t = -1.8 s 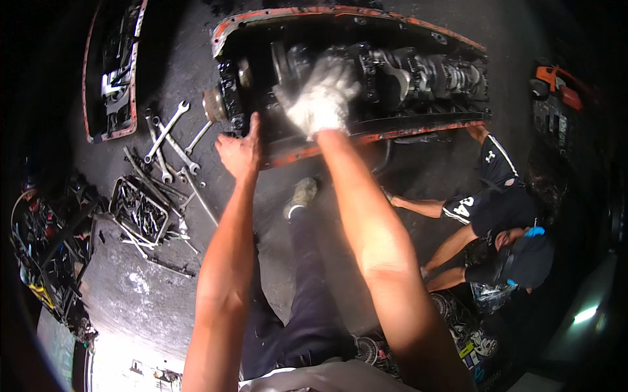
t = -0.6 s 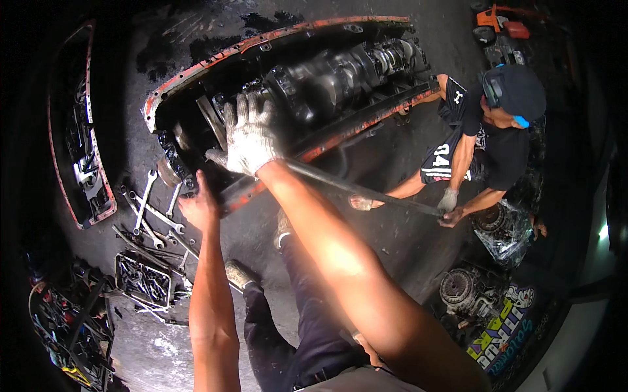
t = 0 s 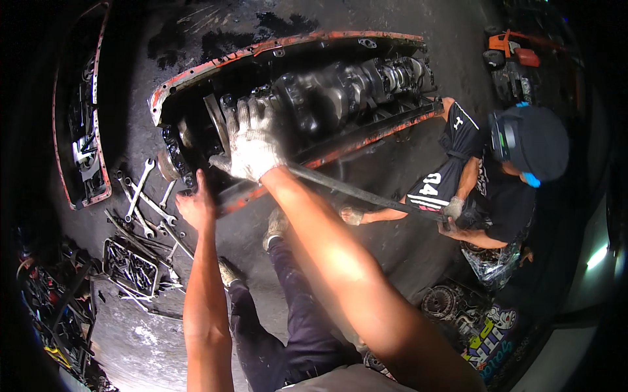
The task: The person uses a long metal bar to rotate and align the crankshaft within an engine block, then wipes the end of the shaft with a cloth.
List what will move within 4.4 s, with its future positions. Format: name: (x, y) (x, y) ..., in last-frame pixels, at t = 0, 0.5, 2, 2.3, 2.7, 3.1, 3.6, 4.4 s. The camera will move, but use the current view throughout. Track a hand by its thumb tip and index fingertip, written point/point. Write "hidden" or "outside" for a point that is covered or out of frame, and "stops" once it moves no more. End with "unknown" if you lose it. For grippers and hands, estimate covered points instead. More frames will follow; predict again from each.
long metal bar with socket: (360, 162) (365, 134) (313, 38) (310, 36) (331, 59) (349, 78) (366, 140) (262, 241)
left hand: (203, 171)/(181, 194) (202, 173)/(184, 197) (204, 175)/(190, 197) (210, 171)/(194, 193) (249, 168)/(216, 166) (256, 162)/(249, 152) (219, 97)/(227, 82) (228, 99)/(241, 94)

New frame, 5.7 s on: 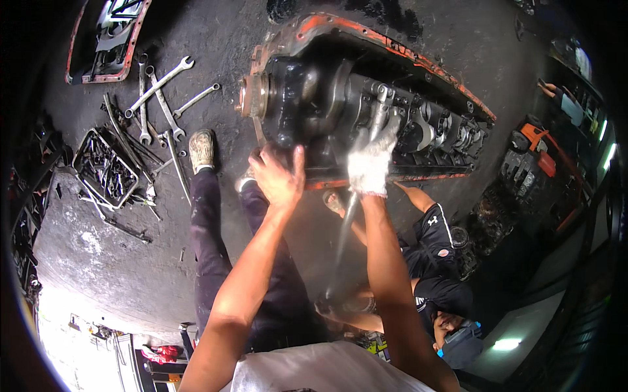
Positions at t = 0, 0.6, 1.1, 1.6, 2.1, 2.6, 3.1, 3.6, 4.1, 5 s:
long metal bar with socket: (350, 211) (356, 190) hidden hidden hidden (430, 166) (425, 167) (454, 140) (479, 71) (494, 87)
left hand: (299, 149)/(268, 143) (294, 144)/(258, 146) (289, 135)/(248, 145) (286, 133)/(246, 141) (288, 133)/(246, 138) (288, 133)/(249, 137) (289, 134)/(242, 141) (285, 133)/(236, 141) (276, 139)/(236, 144) (290, 138)/(252, 141)
right hand: (359, 132)/(396, 122) (348, 66)/(390, 45) (342, 65)/(378, 41) (340, 66)/(376, 38) (338, 71)/(370, 37) (343, 85)/(360, 44) (339, 85)/(355, 45) (347, 95)/(349, 54) (351, 105)/(331, 74) (380, 79)/(377, 52)

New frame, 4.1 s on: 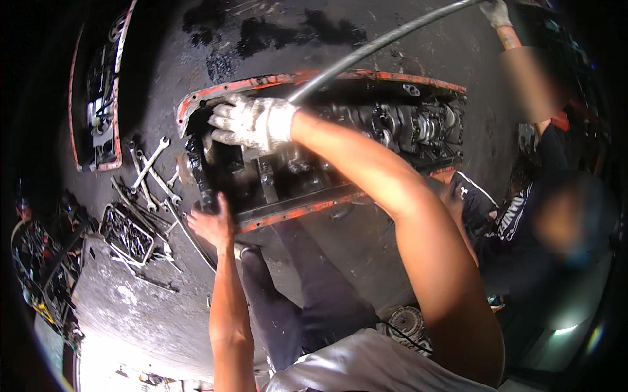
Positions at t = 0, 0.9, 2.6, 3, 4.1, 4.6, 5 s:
long metal bar with socket: (371, 47) (340, 58) (210, 283) (211, 276) hidden (237, 298) (243, 300)
left hand: (221, 195)/(195, 204) (227, 191)/(203, 201) (207, 256)/(218, 258) (217, 271)/(220, 290) (235, 101)/(222, 73) (218, 87)/(207, 64) (222, 91)/(212, 70)
right hand: (248, 152)/(217, 136) (237, 127)/(233, 103) (232, 192)/(216, 192) (207, 193)/(225, 192) (181, 188)/(221, 162) (177, 183)/(209, 158) (185, 183)/(213, 160)

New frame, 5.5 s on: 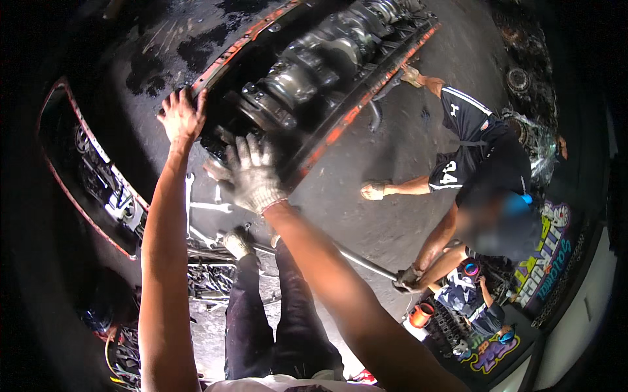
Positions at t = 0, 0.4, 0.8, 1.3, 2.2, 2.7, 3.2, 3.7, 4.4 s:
long metal bar with socket: (336, 246) (344, 238) (341, 229) (351, 190) (352, 191) (349, 162) (344, 115) (324, 116) (212, 51)
left hand: (204, 93)/(185, 90) (207, 93)/(187, 89) (206, 94)/(187, 89) (205, 94)/(186, 90) (203, 97)/(187, 93) (205, 96)/(188, 94) (205, 93)/(188, 90) (216, 194)/(210, 193) (226, 214)/(226, 213)
right hand: (223, 181)/(232, 145) (227, 185)/(231, 148) (226, 186)/(230, 152) (235, 192)/(225, 160) (233, 194)/(222, 162) (238, 194)/(222, 165) (241, 193)/(220, 174) (252, 186)/(220, 176) (213, 164)/(216, 122)

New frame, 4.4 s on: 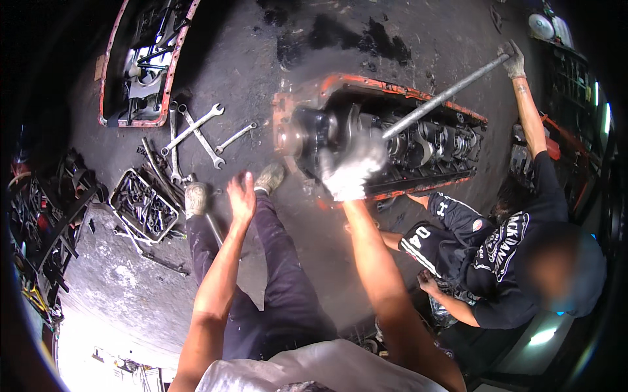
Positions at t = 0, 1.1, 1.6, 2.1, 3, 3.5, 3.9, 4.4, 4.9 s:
long metal bar with socket: (432, 104) (404, 98) (406, 97) (431, 109) (361, 214) (298, 234) (292, 224) (313, 210) (302, 214)
left hand: (251, 174)/(244, 171) (255, 137)/(239, 126) (347, 163)/(327, 122) (328, 183)/(326, 170) (319, 112)/(339, 109) (324, 109)/(337, 111) (313, 92)/(337, 83) (229, 115)/(229, 98) (342, 75)/(328, 68)
right hand: (332, 144)/(370, 127) (443, 51)/(434, 63) (450, 50)/(438, 59) (452, 76)/(446, 81) (386, 251)/(379, 245) (301, 263)/(290, 251) (329, 117)/(357, 119) (337, 86)/(360, 88) (314, 106)/(348, 92)

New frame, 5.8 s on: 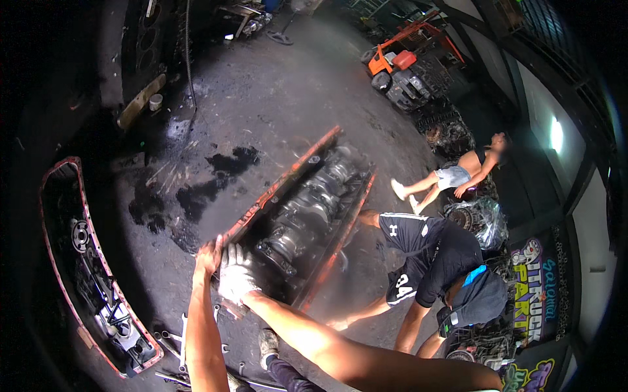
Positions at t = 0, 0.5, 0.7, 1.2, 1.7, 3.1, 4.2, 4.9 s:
long metal bar with socket: (323, 321) (346, 320) (348, 316) (351, 307) (348, 283) (268, 182) (263, 227) (319, 220)
left hand: (227, 236)/(225, 238) (233, 234)/(230, 235) (232, 234)/(229, 235) (235, 236)/(229, 233) (233, 238)/(225, 236) (231, 390)/(229, 391) outside (231, 342)/(219, 341)
right hand: (231, 271)/(236, 245) (238, 275)/(239, 246) (237, 276)/(238, 248) (236, 278)/(237, 251) (228, 281)/(237, 250) (235, 296)/(218, 268) (245, 288)/(239, 267) (253, 296)/(249, 291)

